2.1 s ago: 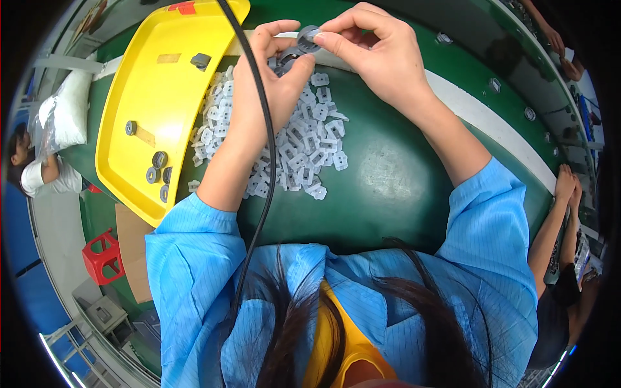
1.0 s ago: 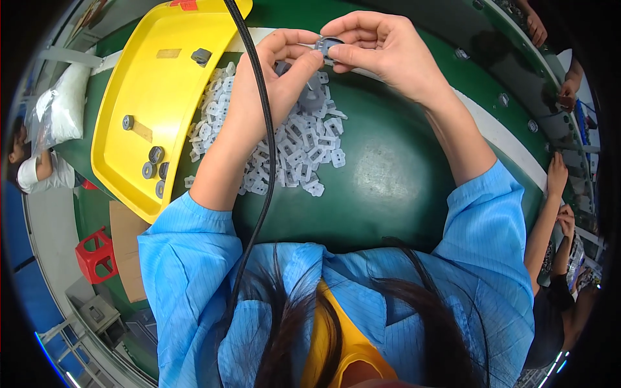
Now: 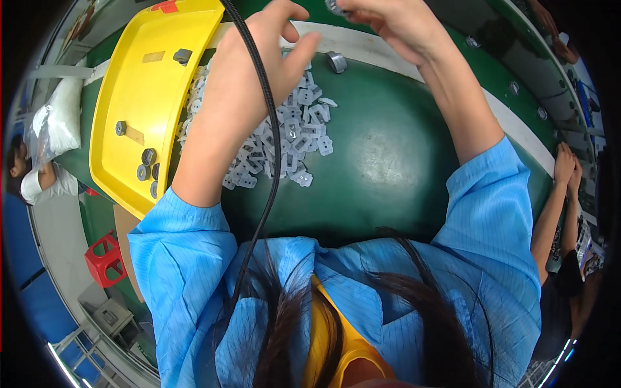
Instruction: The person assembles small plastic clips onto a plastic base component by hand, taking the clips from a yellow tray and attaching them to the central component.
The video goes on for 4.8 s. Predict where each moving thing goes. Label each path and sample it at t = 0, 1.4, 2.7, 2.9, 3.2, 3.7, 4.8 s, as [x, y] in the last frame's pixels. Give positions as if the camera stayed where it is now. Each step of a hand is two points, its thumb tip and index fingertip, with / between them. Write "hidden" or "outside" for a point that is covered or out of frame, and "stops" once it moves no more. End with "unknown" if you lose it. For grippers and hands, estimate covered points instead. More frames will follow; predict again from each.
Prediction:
gray round plastic base: [337, 6] [434, 20] stops
gray round plastic base: hidden [262, 37] [288, 48] [338, 15] outside [447, 35] [447, 35]
gray round plastic base: hidden [247, 52] [269, 60] [227, 65] [245, 52] [275, 34] [278, 43]
small translucent plastic clip: hidden [332, 67] [307, 48] hidden hidden hidden hidden
small translucent plastic clip: hidden [345, 104] [345, 104] [345, 104] [345, 104] [335, 69] [283, 41]
left hand: [322, 41]/[305, 18] [281, 52]/[270, 20] [312, 63]/[304, 26] [256, 83]/[273, 46] [278, 100]/[285, 63] [279, 49]/[268, 40] [302, 53]/[275, 30]
right hand: [334, 0]/outside [333, 63]/[327, 53] [309, 35]/[301, 26] [341, 15]/[339, 9] outside [344, 81]/[334, 65] [288, 42]/[292, 41]

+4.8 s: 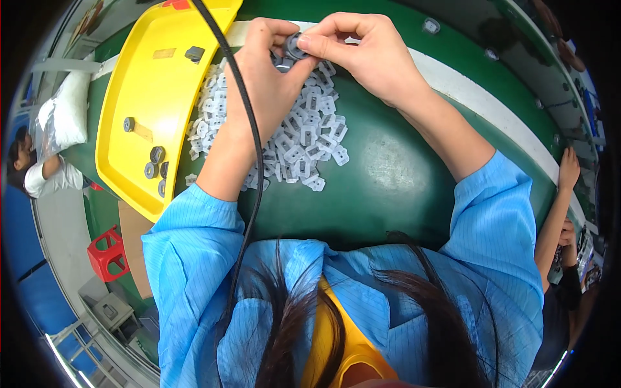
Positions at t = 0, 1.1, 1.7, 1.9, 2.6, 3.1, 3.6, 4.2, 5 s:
gray round plastic base: [294, 46] [297, 47] [312, 56] [319, 52] [486, 62] stops
gray round plastic base: hidden hidden hidden hidden [295, 74] [289, 27] [306, 36] [323, 53] [299, 40]
gray round plastic base: hidden hidden hidden hidden [271, 82] [281, 54] [301, 63] [271, 66] [281, 66]
small translucent plastic clip: [300, 44] [297, 48] [308, 52] [312, 54] hidden hidden hidden hidden hidden
small translucent plastic clip: hidden hidden hidden hidden [315, 61] [318, 26] [310, 34] [322, 56] hidden
left hand: [317, 56]/[291, 31] [311, 51]/[295, 28] [325, 67]/[319, 42] [338, 68]/[325, 30] [291, 87]/[296, 56] [264, 26]/[290, 26] [292, 32]/[311, 33] [314, 66]/[311, 47] [326, 56]/[303, 48]
right hand: [303, 44]/[307, 44] [311, 46]/[310, 43] [324, 59]/[322, 49] [330, 50]/[312, 38] [337, 52]/[339, 45] [325, 21]/[314, 20] [312, 34]/[312, 34] [327, 51]/[320, 46] [314, 42]/[315, 34]

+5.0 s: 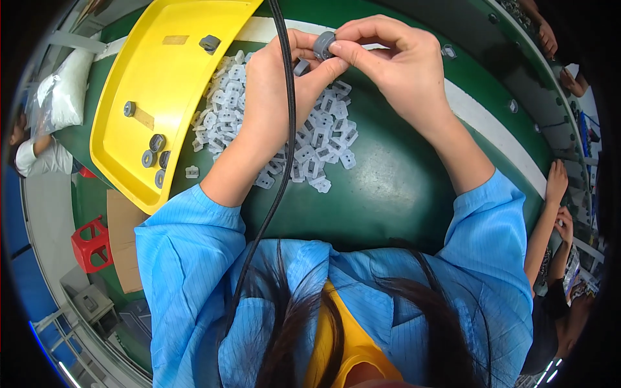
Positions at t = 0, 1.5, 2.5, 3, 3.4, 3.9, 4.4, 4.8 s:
gray round plastic base: [326, 45] [463, 56] stops
gray round plastic base: [302, 67] [307, 73] [333, 47] [344, 58] [347, 55] [397, 24] [401, 28] [401, 28]
gray round plastic base: hidden hidden [301, 61] [303, 69] [299, 59] [294, 49] [294, 55] [302, 41]
left hand: [347, 63]/[324, 52] [319, 81]/[321, 57] [334, 62]/[312, 39] [341, 74]/[333, 42] [342, 77]/[337, 49] [309, 52]/[311, 25] [313, 66]/[307, 33] [318, 57]/[310, 27]
right hand: [339, 48]/[340, 41] [361, 44]/[353, 30] [334, 51]/[337, 52] [343, 53]/[338, 47] [349, 65]/[340, 48] [393, 23]/[396, 16] [344, 67]/[337, 54] [348, 62]/[348, 55]

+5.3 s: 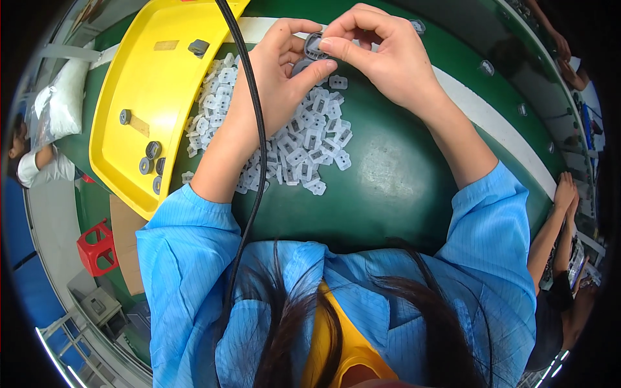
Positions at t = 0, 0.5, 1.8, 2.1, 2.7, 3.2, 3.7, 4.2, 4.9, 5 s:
gray round plastic base: [316, 47] [336, 61] [474, 63] stops
gray round plastic base: [302, 68] [310, 72] [299, 51] [304, 52] [314, 54] [335, 68] [353, 43] [379, 33] [419, 23] [419, 23]
gray round plastic base: [198, 48] [198, 48] [198, 48] [198, 48] [198, 48] [198, 48] [198, 48] [188, 44] [304, 42] [304, 43]
small translucent plastic clip: hidden hidden [339, 80] [337, 65] [317, 53] [334, 68] hidden hidden hidden hidden
left hand: [336, 66]/[319, 31] [334, 75]/[328, 38] [307, 63]/[303, 23] [317, 66]/[310, 35] [324, 63]/[315, 39] [333, 79]/[336, 49] [308, 53]/[304, 15] [210, 37]/[190, 34] [287, 27]/[311, 41] [288, 26]/[312, 40]
right hand: [325, 43]/[334, 42] [343, 58]/[341, 53] [353, 58]/[344, 41] [345, 64]/[340, 53] [326, 53]/[332, 48] [344, 66]/[336, 55] [363, 42]/[346, 29] [360, 21]/[357, 8] [324, 41]/[317, 35] [322, 45]/[317, 39]

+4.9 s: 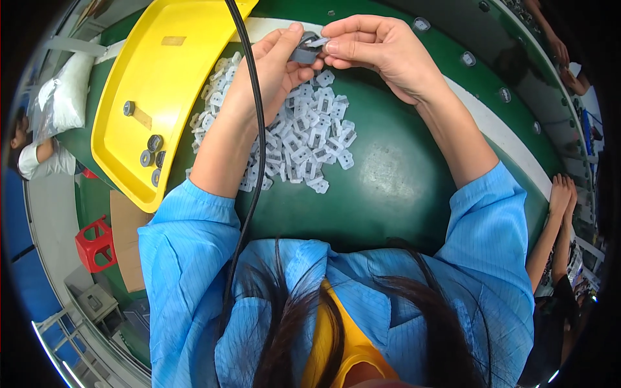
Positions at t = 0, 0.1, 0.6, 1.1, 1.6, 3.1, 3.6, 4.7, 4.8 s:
gray round plastic base: [310, 41] [310, 41] [323, 31] [328, 41] [340, 48] [440, 50] stops
gray round plastic base: [303, 55] [304, 56] [316, 61] [310, 67] hidden [310, 53] [315, 52] [332, 58] [346, 60]
small translucent plastic clip: [318, 43] [315, 46] [326, 33] hidden hidden hidden hidden hidden hidden
left hand: [293, 26]/[315, 40] [294, 25]/[317, 39] [304, 30]/[322, 34] [306, 30]/[328, 41] [329, 41]/[334, 44] [325, 66]/[323, 35] [329, 67]/[315, 45] [334, 71]/[336, 43] [353, 78]/[348, 47]
right hand: [329, 40]/[322, 34] [327, 43]/[322, 38] [334, 38]/[337, 37] [331, 37]/[332, 34] [342, 48]/[337, 40] [327, 50]/[328, 49] [331, 49]/[336, 44] [346, 62]/[336, 46] [355, 63]/[340, 46]

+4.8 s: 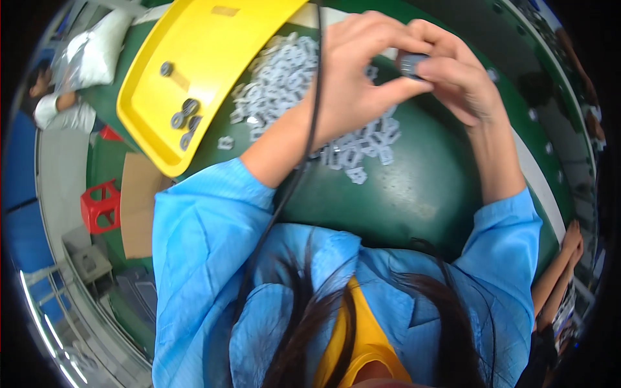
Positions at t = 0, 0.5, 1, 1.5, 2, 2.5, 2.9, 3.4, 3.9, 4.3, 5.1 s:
gray round plastic base: [411, 64] [465, 77] [515, 98] stops
gray round plastic base: [190, 107] [190, 107] [222, 56] [346, 17] [388, 36] [389, 46] [410, 44] [397, 53] [436, 46] [460, 44] [460, 44]
gray round plastic base: [179, 120] [191, 96] [205, 71] [331, 46] [367, 48] [367, 49] [389, 48] [380, 42] [371, 37] [361, 30] [391, 42]
gray round plastic base: [194, 123] [194, 123] [265, 78] [350, 43] [385, 63] [369, 64] stops
left hand: [413, 82]/[417, 52] [191, 103]/[177, 85] [237, 61]/[224, 54] [341, 19]/[346, 17] [382, 51]/[372, 28] [381, 62]/[379, 36] [385, 56]/[388, 29] [382, 58]/[386, 34] [369, 51]/[361, 26] [364, 44]/[354, 20] [392, 55]/[375, 27]
right hand: [418, 69]/[407, 50] [447, 23]/[452, 11] [403, 38]/[401, 34] [361, 73]/[370, 61] [396, 36]/[395, 37] [391, 42]/[387, 38] [400, 35]/[397, 31] [402, 44]/[399, 40] [428, 44]/[428, 37] [398, 100]/[386, 92] [391, 37]/[395, 38]

